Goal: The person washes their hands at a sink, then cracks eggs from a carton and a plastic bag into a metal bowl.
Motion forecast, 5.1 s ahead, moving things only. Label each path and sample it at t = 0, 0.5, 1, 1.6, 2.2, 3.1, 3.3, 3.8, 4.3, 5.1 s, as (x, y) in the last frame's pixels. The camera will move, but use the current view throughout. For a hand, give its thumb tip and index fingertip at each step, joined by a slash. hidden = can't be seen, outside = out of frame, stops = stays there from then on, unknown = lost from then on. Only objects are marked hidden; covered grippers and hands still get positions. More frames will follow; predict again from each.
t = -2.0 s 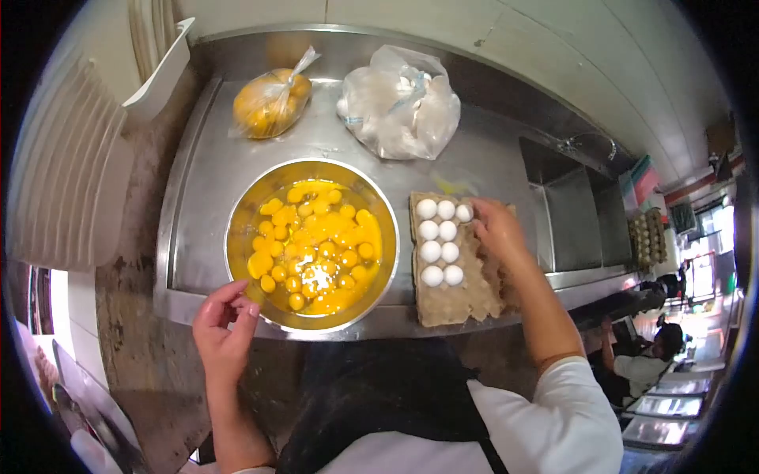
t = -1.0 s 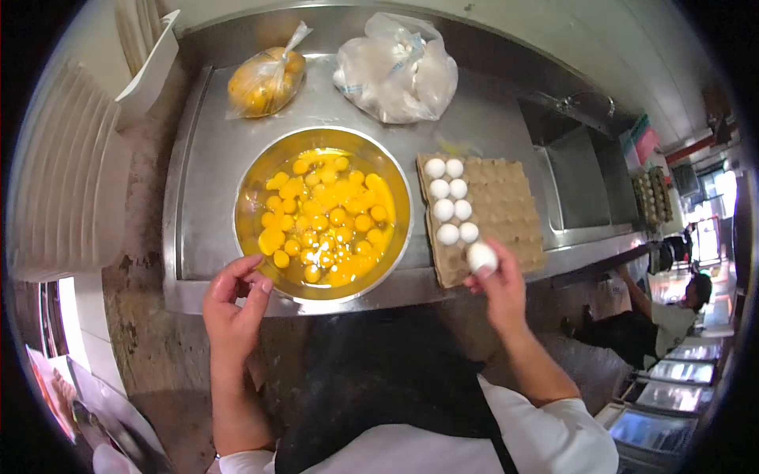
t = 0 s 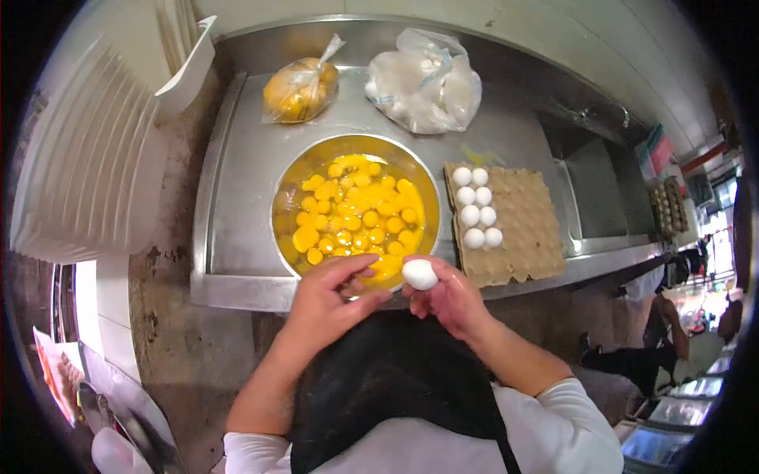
white egg: (420, 274) (401, 244) (379, 227) (379, 220) (459, 51) hidden hidden hidden hidden hidden
white egg: (493, 237) (493, 237) (493, 237) (493, 237) (493, 237) (492, 237) (501, 233) (508, 270) (454, 305) (396, 255)
white egg: (474, 238) (474, 238) (474, 238) (474, 238) (474, 238) (474, 238) (471, 240) (459, 245) (337, 296) (365, 271)
left hand: (380, 293)/(374, 260) (398, 255)/(394, 229) (378, 238)/(370, 219) (368, 235)/(353, 204) (377, 258)/(350, 222) (475, 268)/(477, 242) (478, 246)/(482, 234) (464, 257)/(457, 230) (337, 268)/(347, 256) (394, 267)/(389, 240)
right hand: (438, 260)/(410, 259) (413, 230)/(395, 234) (387, 212)/(376, 222) (381, 221)/(379, 207) (468, 52)/(468, 56) (502, 247)/(493, 230) (504, 245)/(505, 224) (513, 268)/(507, 256) (447, 318)/(458, 297) (412, 239)/(390, 242)

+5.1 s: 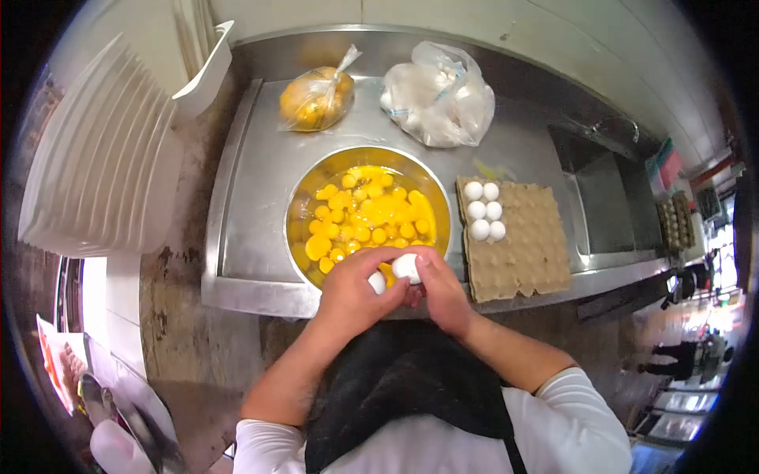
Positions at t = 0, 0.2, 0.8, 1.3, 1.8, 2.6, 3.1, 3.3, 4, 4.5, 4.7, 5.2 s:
white egg: (407, 268) (404, 259) (400, 245) (387, 243) (404, 242) hidden hidden hidden hidden hidden hidden hidden
white egg: (376, 282) (376, 275) (376, 263) (356, 268) (375, 264) (371, 285) (419, 291) (480, 304) (465, 303) (419, 262) (413, 251) (402, 244)
left hand: (404, 280)/(400, 254) (403, 269)/(396, 247) (399, 253)/(392, 236) (376, 257)/(372, 237) (407, 257)/(391, 225) (364, 255)/(361, 237) (391, 255)/(408, 243) (388, 272)/(385, 249) (382, 272)/(386, 252) (414, 277)/(409, 251) (412, 263)/(406, 241) (395, 253)/(391, 236)
right hand: (422, 253)/(402, 255) (418, 243)/(400, 247) (407, 233)/(396, 238) (389, 238)/(385, 231) (404, 225)/(387, 229) (476, 104)/(473, 95) (423, 313)/(418, 276) (470, 316)/(486, 293) (461, 315)/(471, 292) (436, 245)/(410, 250) (426, 235)/(406, 238) (411, 228)/(397, 239)

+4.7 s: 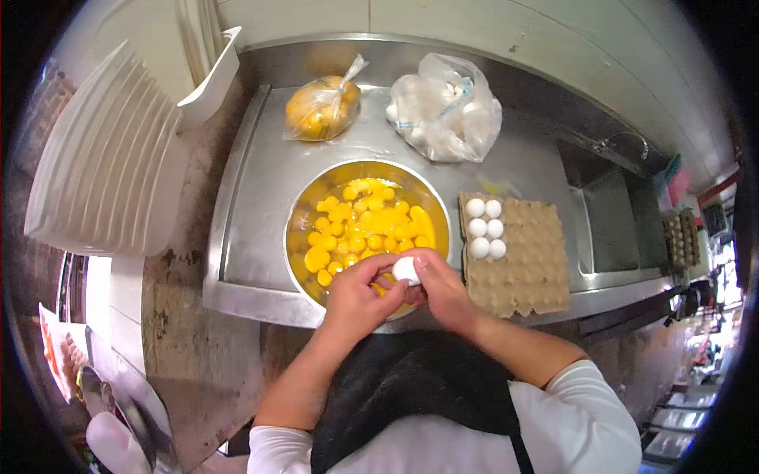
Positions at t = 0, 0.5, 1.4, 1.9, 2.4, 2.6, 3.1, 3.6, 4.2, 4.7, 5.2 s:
white egg: (497, 249) (497, 249) (497, 249) (497, 249) (496, 248) (501, 251) (516, 282) (456, 338) (433, 312) (405, 283) (396, 262)
white egg: (479, 248) (479, 248) (479, 248) (479, 248) (479, 248) (479, 245) (481, 237) (353, 313) (389, 317) (373, 293) (358, 276)
left hand: (405, 282)/(401, 260) (390, 271)/(388, 254) (415, 278)/(406, 245) (384, 284)/(371, 256) (478, 276)/(481, 256) (490, 251)/(489, 243) (484, 248)/(481, 218) (360, 288)/(372, 281) (419, 329)/(423, 297) (398, 293)/(395, 270) (380, 270)/(377, 256)
right hand: (420, 256)/(401, 257) (406, 247)/(393, 257) (423, 240)/(405, 250) (511, 72)/(510, 81) (503, 261)/(498, 240) (503, 256)/(505, 238) (531, 272)/(509, 274) (449, 347)/(461, 327) (454, 302)/(427, 297) (418, 269)/(396, 273) (400, 253)/(397, 245)

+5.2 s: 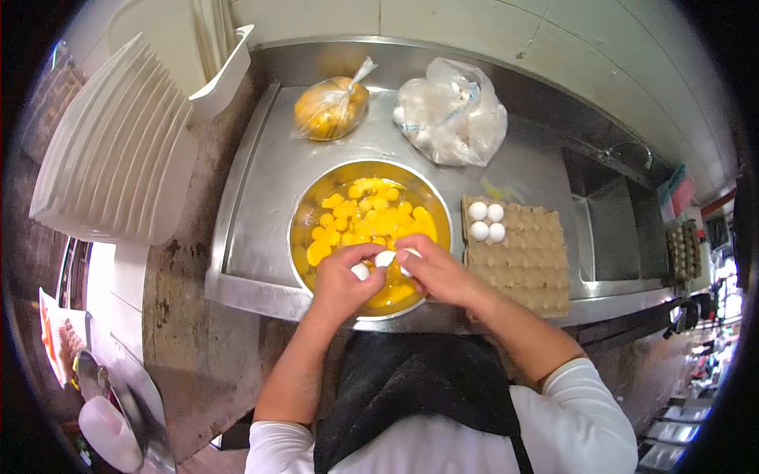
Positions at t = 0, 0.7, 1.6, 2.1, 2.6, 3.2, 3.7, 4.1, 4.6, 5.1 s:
white egg: (397, 260) (474, 205) hidden hidden hidden hidden hidden hidden hidden hidden
white egg: (359, 273) (376, 278) (388, 291) (461, 334) (457, 329) (410, 288) (398, 271) (393, 262) (396, 240) (424, 248)
left hand: (381, 267)/(379, 253) (407, 274)/(383, 238) (340, 264)/(374, 241) (354, 280)/(365, 262) (376, 301)/(380, 277) (404, 303)/(404, 276) (391, 279)/(389, 261) (376, 268)/(378, 252) (372, 248)/(370, 215) (413, 256)/(406, 223)
right hand: (401, 250)/(399, 243) (473, 192)/(456, 190) (402, 317)/(392, 276) (454, 348)/(467, 323) (450, 339)/(465, 319) (425, 274)/(404, 275) (408, 257)/(393, 263) (400, 246)/(389, 259) (397, 235)/(392, 227) (430, 225)/(404, 229)

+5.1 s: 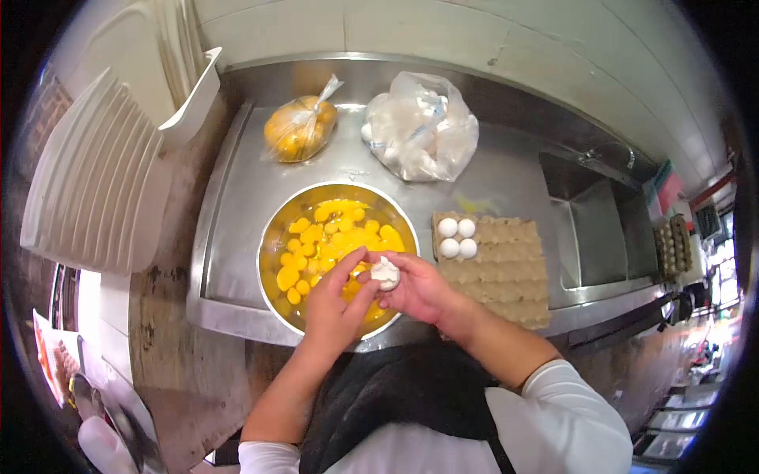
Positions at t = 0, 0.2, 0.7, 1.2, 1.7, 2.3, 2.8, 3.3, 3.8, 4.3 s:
white egg: (384, 274) (404, 261) hidden hidden hidden hidden hidden hidden hidden hidden
white egg: (467, 248) (467, 248) (467, 248) (466, 249) (502, 261) (437, 358) (430, 351) (367, 311) (355, 283) (353, 275)
white egg: (449, 248) (449, 248) (449, 248) (449, 248) (405, 276) (321, 323) (318, 351) (329, 322) (331, 299) (331, 290)
left hand: (372, 283)/(363, 251) (357, 284)/(350, 270) (317, 308)/(306, 291) (418, 291)/(417, 268) (455, 249)/(455, 237) (319, 291)/(335, 291) (332, 326)/(340, 316) (356, 327)/(354, 299) (353, 292)/(347, 269) (345, 282)/(336, 260)
right hand: (390, 250)/(365, 255) (411, 236)/(385, 244) (479, 95)/(465, 109) (471, 254)/(466, 239) (513, 253)/(497, 257) (429, 366)/(445, 345) (422, 360)/(437, 343) (380, 298)/(357, 299) (363, 269)/(349, 277) (358, 261)/(347, 270)

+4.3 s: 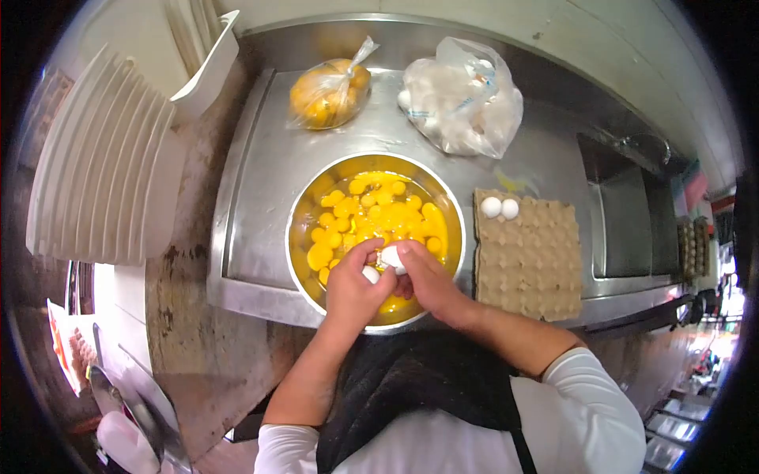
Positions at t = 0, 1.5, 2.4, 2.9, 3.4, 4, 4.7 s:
white egg: (394, 257) (397, 289) (496, 217) (501, 69) hidden hidden hidden
white egg: (370, 274) (374, 284) (363, 304) (355, 320) (384, 311) (471, 342) (448, 321)
left hand: (386, 266)/(376, 242) (389, 279)/(379, 261) (387, 299)/(383, 273) (383, 315)/(374, 290) (341, 277)/(385, 260) (376, 300)/(389, 276) (418, 341)/(427, 304)
right hand: (403, 244)/(388, 253) (418, 250)/(395, 255) (491, 196)/(464, 194) (516, 59)/(503, 68) (425, 319)/(421, 274) (462, 354)/(481, 335) (471, 322)/(449, 307)

